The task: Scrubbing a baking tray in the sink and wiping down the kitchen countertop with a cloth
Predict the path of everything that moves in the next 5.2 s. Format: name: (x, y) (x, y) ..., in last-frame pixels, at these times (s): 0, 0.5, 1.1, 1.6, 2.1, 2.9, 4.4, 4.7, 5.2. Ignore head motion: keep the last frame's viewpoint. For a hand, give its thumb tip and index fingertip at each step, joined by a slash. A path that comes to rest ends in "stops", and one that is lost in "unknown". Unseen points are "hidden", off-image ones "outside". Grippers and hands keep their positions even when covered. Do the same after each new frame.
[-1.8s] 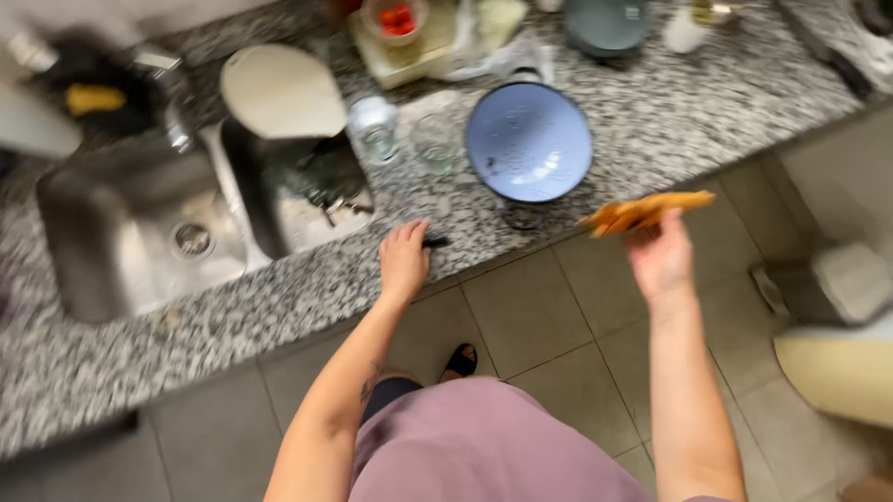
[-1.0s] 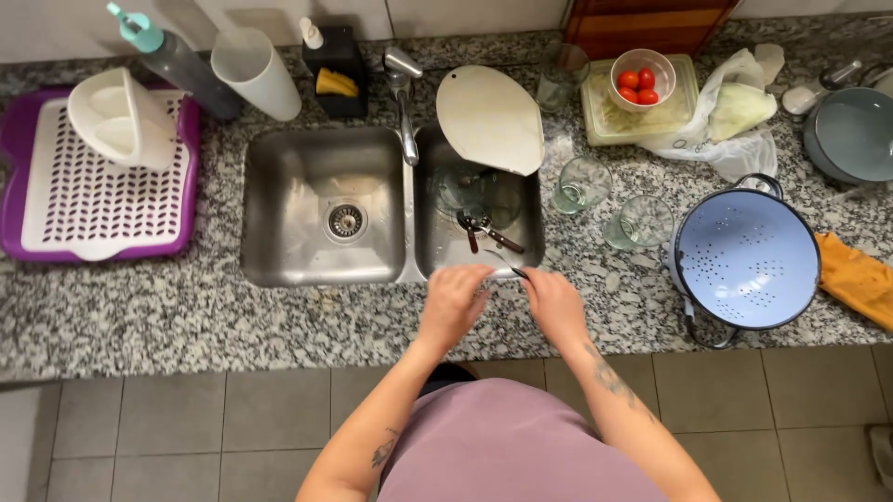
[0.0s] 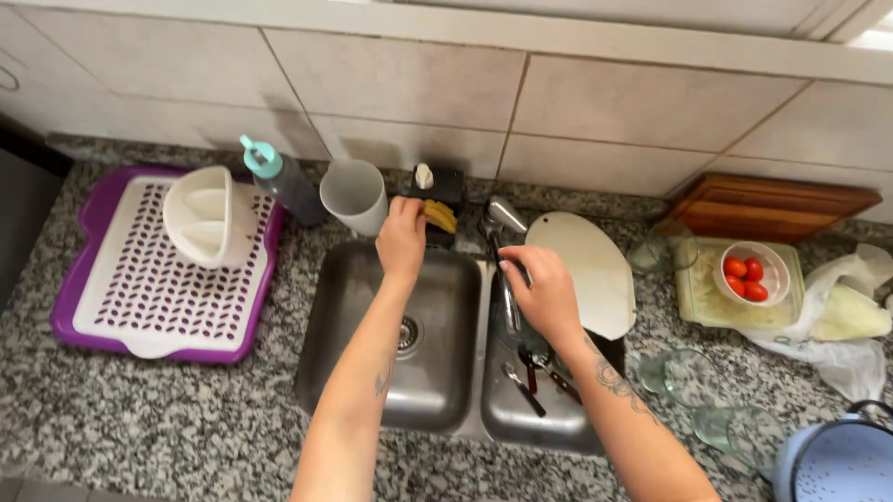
yellow sponge: (438, 215) (434, 210) (420, 252) (508, 347) (510, 343) (555, 337) (413, 352) (421, 342) (434, 329)
chrome swivel faucet: (504, 279) (507, 276) (507, 276) (502, 284) (499, 287) (484, 263) (465, 271) stops
left hand: (423, 214)/(422, 207) (401, 176)/(414, 161) (393, 186)/(419, 167) (515, 219)/(521, 204) (514, 214)/(514, 200) (468, 330)/(460, 334) (415, 376)/(405, 330) (421, 346)/(430, 353) (431, 351)/(424, 342)
right hand: (502, 263)/(500, 253) (437, 201)/(442, 209) (427, 247)/(429, 258) (517, 338)/(521, 314) (519, 331)/(522, 306) (543, 340)/(561, 336) (370, 319)/(388, 334) (419, 319)/(428, 341) (429, 291)/(426, 313)

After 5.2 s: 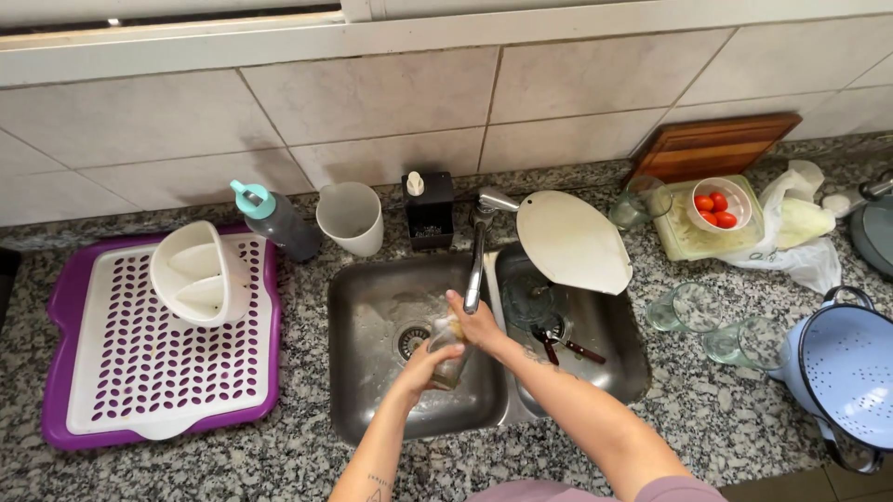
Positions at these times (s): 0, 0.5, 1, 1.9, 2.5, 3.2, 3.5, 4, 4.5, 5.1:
clear drinking glass: (446, 354) (460, 332) (448, 327) (455, 334) (469, 323) (460, 336) (451, 330) (450, 329) (455, 326) (485, 300)
left hand: (467, 346)/(452, 342) (468, 306)/(469, 296) (438, 302)/(433, 325) (455, 289)/(471, 302) (466, 317)/(465, 308) (462, 339)/(454, 319) (439, 337)/(454, 336) (456, 340)/(440, 315) (450, 315)/(453, 308) (495, 297)/(489, 296)
right hand: (445, 292)/(445, 315) (449, 344)/(444, 330) (456, 358)/(441, 348) (445, 366)/(446, 356) (461, 343)/(456, 332) (461, 334)/(456, 336) (471, 347)/(466, 348) (483, 339)/(462, 318) (463, 333)/(453, 324) (468, 337)/(459, 328)

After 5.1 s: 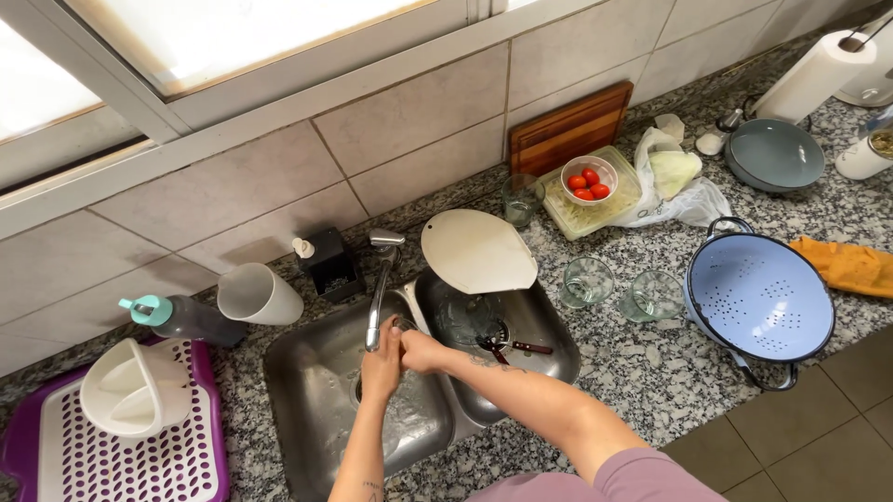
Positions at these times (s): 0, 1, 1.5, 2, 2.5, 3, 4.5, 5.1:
clear drinking glass: (398, 332) (371, 364) (374, 359) (361, 373) (361, 357) (371, 359) (353, 366) (354, 379)
left hand: (393, 329)/(397, 328) (354, 366)/(362, 356) (313, 401)/(340, 397) (351, 360)/(360, 355) (338, 373)/(361, 370) (357, 343)/(373, 358) (355, 370)/(349, 352) (339, 382)/(342, 376)
right hand: (398, 370)/(388, 364) (373, 370)/(368, 365) (384, 381)/(385, 380) (358, 379)/(352, 365) (364, 380)/(365, 379) (360, 369)/(363, 376) (369, 338)/(371, 354) (353, 393)/(349, 387)

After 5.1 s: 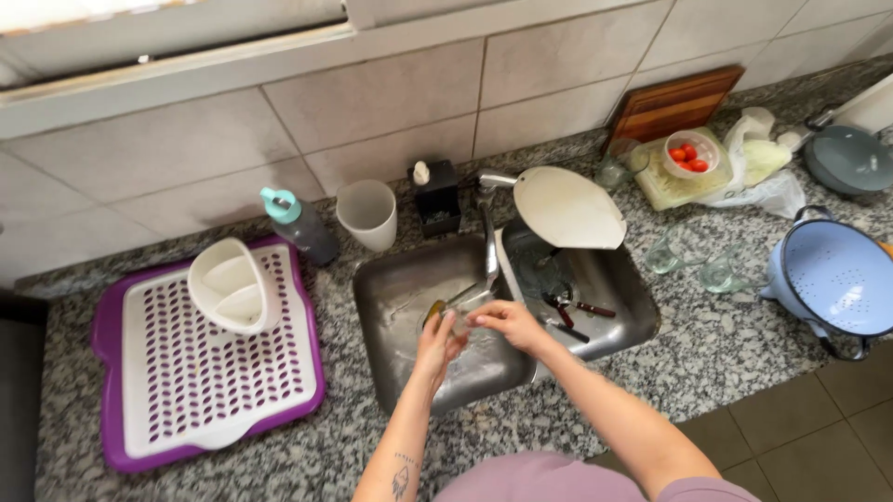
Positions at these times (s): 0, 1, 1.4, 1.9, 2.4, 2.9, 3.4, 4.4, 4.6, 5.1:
yellow sponge: (435, 311) (435, 311) (435, 311) (435, 311) (435, 311) (435, 311) (435, 311) (435, 311) (446, 321) (462, 291)
clear drinking glass: (467, 311) (216, 389) (130, 306) stops
clear glass plate: (537, 276) (537, 276) (537, 276) (537, 276) (537, 276) (541, 279) (562, 301) (395, 353) (404, 350) (431, 316)
white cutlery holder: (233, 286) (233, 286) (233, 286) (246, 281) (254, 283) stops
left hand: (453, 311)/(442, 310) (244, 394)/(208, 366) (154, 305)/(106, 298) (224, 298)/(202, 282) (252, 317)/(230, 303) (394, 350)/(394, 341) (451, 349)/(451, 339) (377, 365)/(362, 344) (385, 358)/(370, 338) (425, 343)/(400, 302)
right hand: (475, 321)/(468, 316) (492, 383)/(492, 389) (489, 379)/(492, 386) (495, 375)/(499, 377) (561, 327)/(562, 318) (559, 287)/(563, 284) (595, 308)/(588, 307) (481, 267)/(473, 268) (454, 321)/(464, 310) (454, 294)/(465, 283)

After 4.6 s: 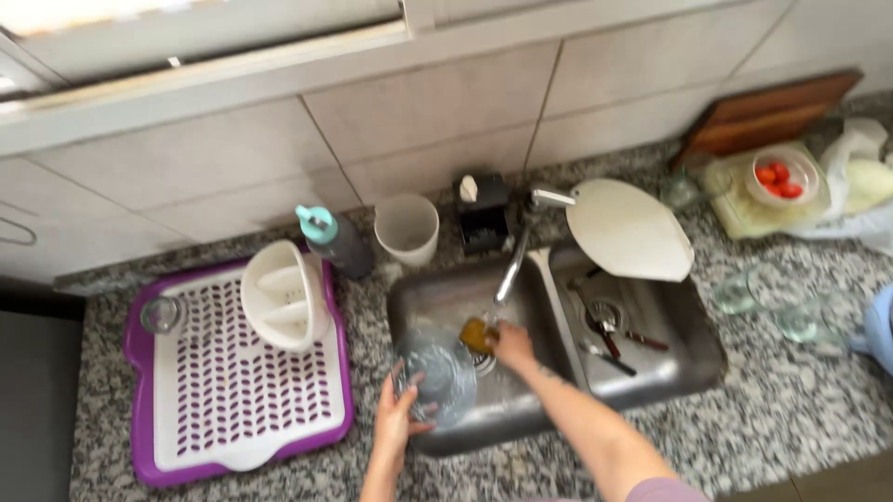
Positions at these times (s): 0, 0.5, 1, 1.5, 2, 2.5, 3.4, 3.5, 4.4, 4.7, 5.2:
yellow sponge: (477, 335) (499, 310) (495, 311) (472, 301) (465, 336) (457, 375) (461, 330) (457, 359) (499, 312) (469, 370) (467, 342)
clear glass plate: (435, 378) (467, 345) (497, 349) (498, 342) (504, 339) (483, 331) (511, 352) (491, 342) (491, 354) (483, 346) (483, 339)
left hand: (415, 387)/(399, 361) (458, 376)/(434, 326) (474, 369)/(453, 318) (475, 371)/(452, 326) (453, 332)/(455, 326) (440, 335)/(438, 321) (488, 388)/(456, 340) (475, 384)/(447, 329) (475, 373)/(455, 336) (452, 352)/(442, 333) (455, 338)/(443, 322)
right hand: (486, 338)/(497, 325) (490, 315)/(502, 303) (490, 314)/(499, 305) (474, 309)/(480, 303) (464, 348)/(470, 348) (457, 360)/(458, 354) (473, 322)/(469, 329) (464, 350)/(464, 355) (493, 317)/(497, 296) (472, 364)/(458, 348) (463, 345)/(458, 340)

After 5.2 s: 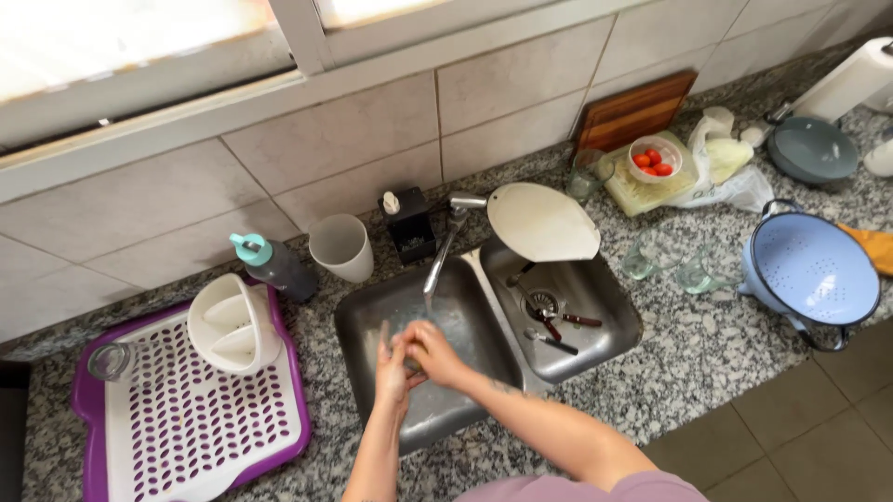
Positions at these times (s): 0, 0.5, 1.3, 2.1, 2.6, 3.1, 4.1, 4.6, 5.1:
yellow sponge: (412, 338) (408, 314) (464, 361) stops
clear glass plate: (426, 333) (438, 333) (396, 337) (421, 324) (416, 344) (427, 333) (423, 339) (375, 401) (165, 430)
left hand: (398, 335)/(388, 325) (409, 333)/(403, 322) (377, 339)/(364, 320) (457, 350)/(457, 323) (383, 341)/(384, 331) (453, 307)/(437, 292) (405, 353)/(394, 338) (339, 419)/(371, 405) (157, 471)/(170, 435)
right hand: (410, 344)/(404, 340) (412, 318)/(410, 313) (444, 338)/(451, 342) (459, 303)/(447, 310) (445, 326)/(446, 328) (454, 323)/(451, 313) (448, 375)/(434, 372) (471, 408)/(460, 407) (471, 410)/(462, 409)

